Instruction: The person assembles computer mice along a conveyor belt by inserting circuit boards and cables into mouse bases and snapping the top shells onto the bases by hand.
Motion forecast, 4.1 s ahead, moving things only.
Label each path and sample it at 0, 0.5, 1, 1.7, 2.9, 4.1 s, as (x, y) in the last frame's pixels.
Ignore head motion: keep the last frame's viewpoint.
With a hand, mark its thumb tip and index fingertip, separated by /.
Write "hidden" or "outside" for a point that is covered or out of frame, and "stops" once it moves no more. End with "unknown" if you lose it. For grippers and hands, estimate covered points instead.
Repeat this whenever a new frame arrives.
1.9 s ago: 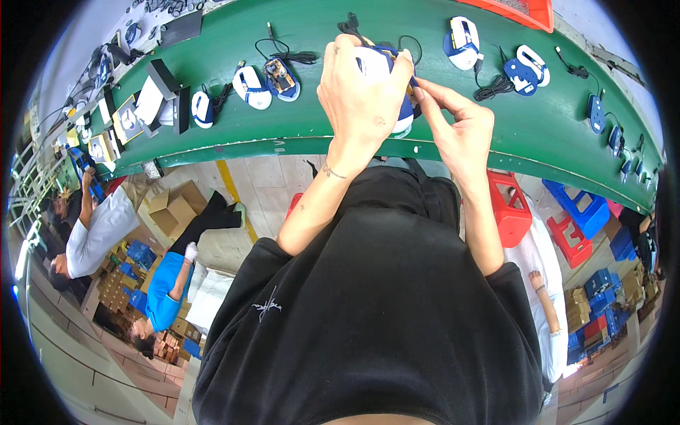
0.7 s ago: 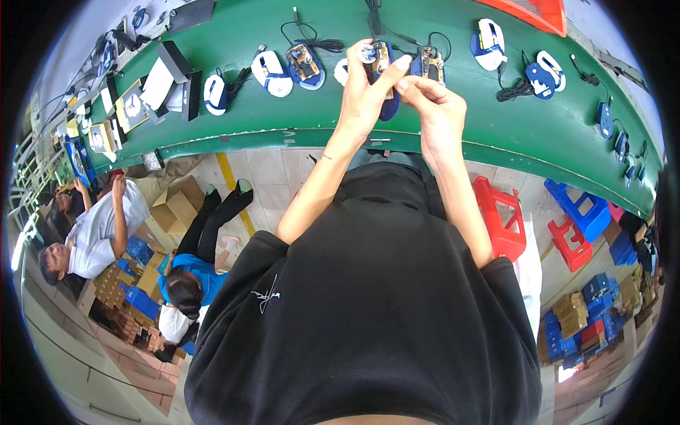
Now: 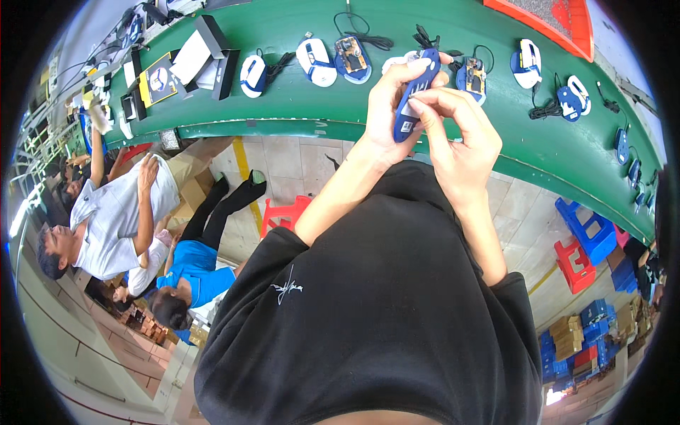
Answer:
blue mouse base with circuit board: (415, 93) (407, 102) (416, 85) (420, 89) (403, 94) (379, 94)
left hand: (417, 59)/(447, 61) (417, 67)/(434, 67) (428, 64)/(405, 42) (438, 99)/(411, 42) (390, 86)/(419, 55) (391, 94)/(388, 69)
right hand: (418, 106)/(423, 97) (422, 102)/(426, 92) (435, 104)/(441, 83) (444, 116)/(448, 92) (420, 107)/(423, 93) (515, 65)/(512, 65)

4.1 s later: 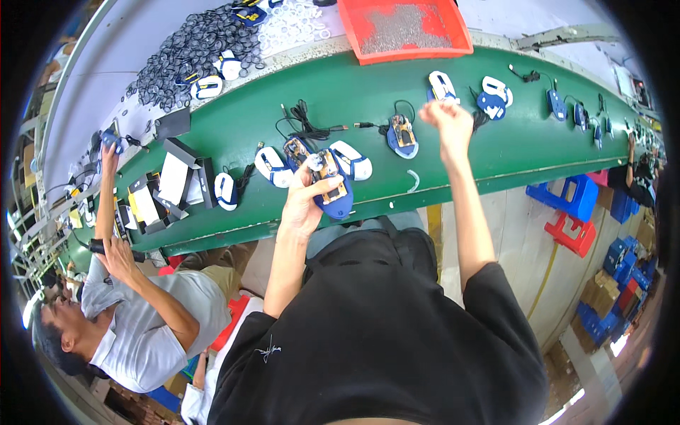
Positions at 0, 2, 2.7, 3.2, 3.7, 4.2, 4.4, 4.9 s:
blue mouse base with circuit board: (329, 183) (286, 152) (236, 147) (368, 115) (401, 143) (425, 116) (427, 112) (384, 130)
blue mouse base with circuit board: (403, 136) (403, 136) (403, 136) (403, 136) (403, 136) (403, 136) (310, 161) (287, 169)
white and blue mouse top shell: (442, 87) (385, 95) (264, 94) (264, 103) stops
white and blue mouse top shell: (497, 89) (419, 95) (292, 106) (299, 106) stops
blue mouse base with label: (491, 105) (417, 108) (296, 131) (303, 130) stops
left hand: (338, 180)/(330, 159) (271, 135)/(271, 116) (210, 124)/(227, 112) (352, 100)/(348, 80) (372, 123)/(385, 116) (333, 175)/(313, 177) (326, 161)/(304, 171) (282, 183)/(268, 184)
right hand: (431, 104)/(429, 105) (406, 114)/(412, 85) (285, 113)/(290, 88) (390, 118)/(379, 95) (412, 151)/(408, 131) (423, 120)/(424, 105) (423, 115)/(429, 100) (361, 168)/(368, 140)

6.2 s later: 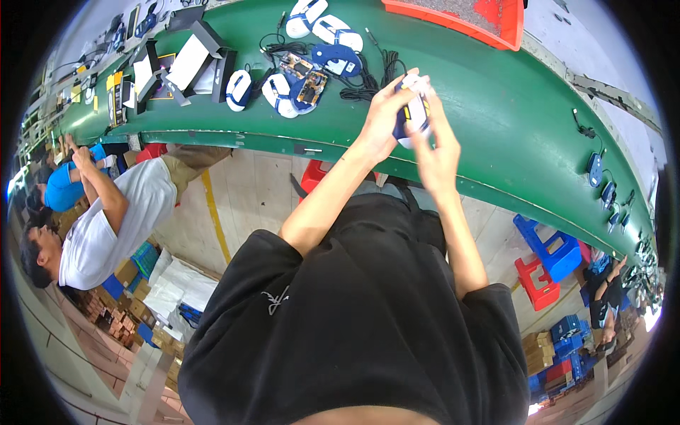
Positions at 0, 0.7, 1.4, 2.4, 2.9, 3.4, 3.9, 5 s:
blue mouse base with circuit board: (405, 115) (420, 114) (392, 102) (435, 125) (435, 112) (428, 117) (398, 109) (447, 132)
white and blue mouse top shell: (415, 109) (425, 104) (467, 105) (467, 105) (467, 105) (467, 105) (465, 101) (455, 126)
curved translucent plastic strip: (429, 156) (429, 156) (429, 156) (424, 134) (439, 131) (428, 147) (398, 139) hidden
left hand: (402, 77)/(420, 73) (385, 72)/(428, 70) (396, 89)/(396, 81) (415, 124)/(412, 83) (431, 142)/(411, 69) (425, 149)/(413, 73) (409, 95)/(410, 75) (438, 96)/(447, 95)
right hand: (408, 125)/(428, 93) (451, 128)/(450, 111) (453, 129)/(474, 123) (426, 144)/(429, 132) (428, 139)/(426, 134) (438, 138)/(432, 137) (453, 108)/(478, 94) (440, 142)/(450, 122)

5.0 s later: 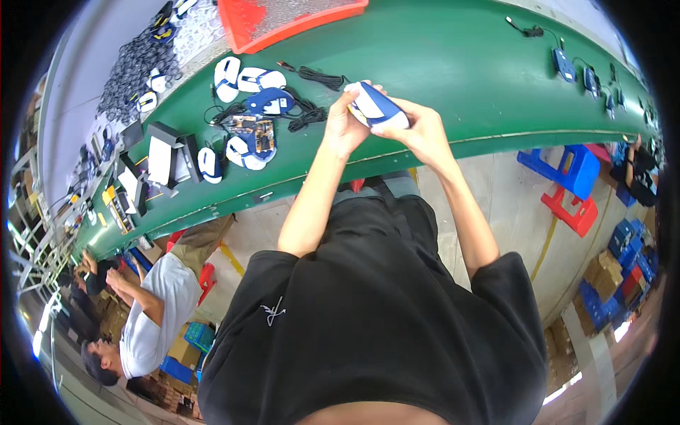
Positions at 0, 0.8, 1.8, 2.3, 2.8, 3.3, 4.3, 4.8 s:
blue mouse base with circuit board: (372, 117) (468, 52) stops
white and blue mouse top shell: (377, 107) (466, 50) stops
blue mouse base with circuit board: (263, 139) (260, 139) (297, 125) (277, 139) (246, 161) (227, 149) (233, 149) (242, 202)
dark-rimmed scroll wheel: hidden hidden (321, 94) (348, 87) hidden hidden (216, 93) (216, 93)
white scroll wheel: hidden hidden hidden hidden hidden (236, 116) (258, 128) (269, 171)
left hand: (357, 89)/(368, 82) (273, 137)/(253, 130) (302, 95)/(314, 97) (277, 114)/(287, 110) (246, 131)/(263, 124) (225, 127)/(239, 110) (258, 126)/(262, 124) (255, 165)/(263, 164)
right hand: (378, 128)/(382, 104) (309, 125)/(310, 114) (309, 96)/(306, 92) (321, 89)/(320, 83) (222, 24)/(231, 16) (240, 117)/(240, 105) (268, 147)/(264, 139) (260, 138)/(264, 136)

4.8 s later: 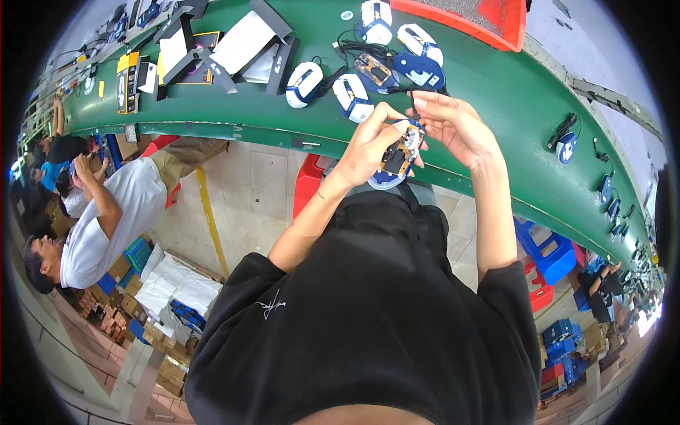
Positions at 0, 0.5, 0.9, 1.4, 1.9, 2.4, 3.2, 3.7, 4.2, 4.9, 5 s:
blue mouse base with circuit board: (397, 155) (384, 162) (380, 171) (359, 176) (358, 183) (336, 168) (314, 177) (323, 170) (299, 165) (322, 153) (333, 150)
white and blue wired mouse: (304, 84) (304, 84) (304, 84) (304, 84) (304, 84) (304, 84) (304, 84) (304, 84) (304, 84) (471, 107) (476, 114)
white scroll wheel: (412, 137) (398, 144) (395, 151) (375, 155) (377, 169) (351, 140) (326, 156) (333, 147) (308, 144) (336, 135) (347, 132)
left hand: (404, 122)/(406, 126) (390, 127)/(390, 134) (386, 133)/(388, 141) (360, 135)/(369, 144) (369, 152)/(369, 155) (340, 136)/(339, 133) (312, 138)/(318, 144) (322, 132)/(326, 140) (289, 131)/(300, 139) (314, 118)/(330, 127) (326, 115)/(340, 122)
right hand: (420, 100)/(412, 99) (406, 124)/(412, 114) (397, 128)/(402, 113) (391, 138)/(387, 129) (386, 152)/(380, 141) (357, 123)/(352, 108) (330, 135)/(326, 127) (335, 124)/(327, 102) (326, 58)/(349, 53) (464, 97)/(493, 96) (471, 108)/(496, 104)

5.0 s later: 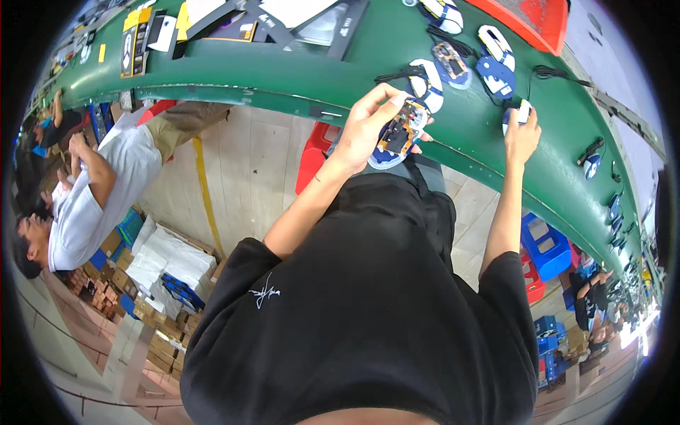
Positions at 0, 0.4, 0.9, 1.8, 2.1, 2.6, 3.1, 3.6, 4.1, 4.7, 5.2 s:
blue mouse base with circuit board: (399, 134) (422, 138) (430, 147) (408, 138) (384, 124) (388, 132) (375, 131) (355, 125) (370, 81) (392, 81) (400, 88)
white and blue mouse top shell: (443, 14) (443, 14) (443, 14) (443, 14) (443, 14) (443, 14) (443, 14) (437, 6) (468, 28) (408, 74) (404, 75)
white scroll wheel: (419, 117) (441, 129) (449, 145) (430, 132) (404, 112) (408, 122) (397, 119) (369, 107) (374, 56) hidden hidden
left hand: (399, 94)/(410, 105) (430, 105)/(435, 114) (437, 116)/(429, 126) (410, 102)/(403, 113) (386, 87)/(381, 99) (389, 97)/(382, 107) (378, 96)/(372, 108) (351, 90)/(360, 105) (350, 51)/(381, 49) (373, 44)/(411, 43) (388, 56)/(424, 50)
right hand: (513, 109)/(535, 110) (461, 128)/(467, 106) (466, 132)/(460, 117) (453, 104)/(448, 80) (456, 108)/(464, 44) (427, 113)/(429, 52) (413, 95)/(418, 26) (426, 15)/outside (481, 21)/(476, 12) (395, 95)/(422, 61) (406, 116)/(444, 78)

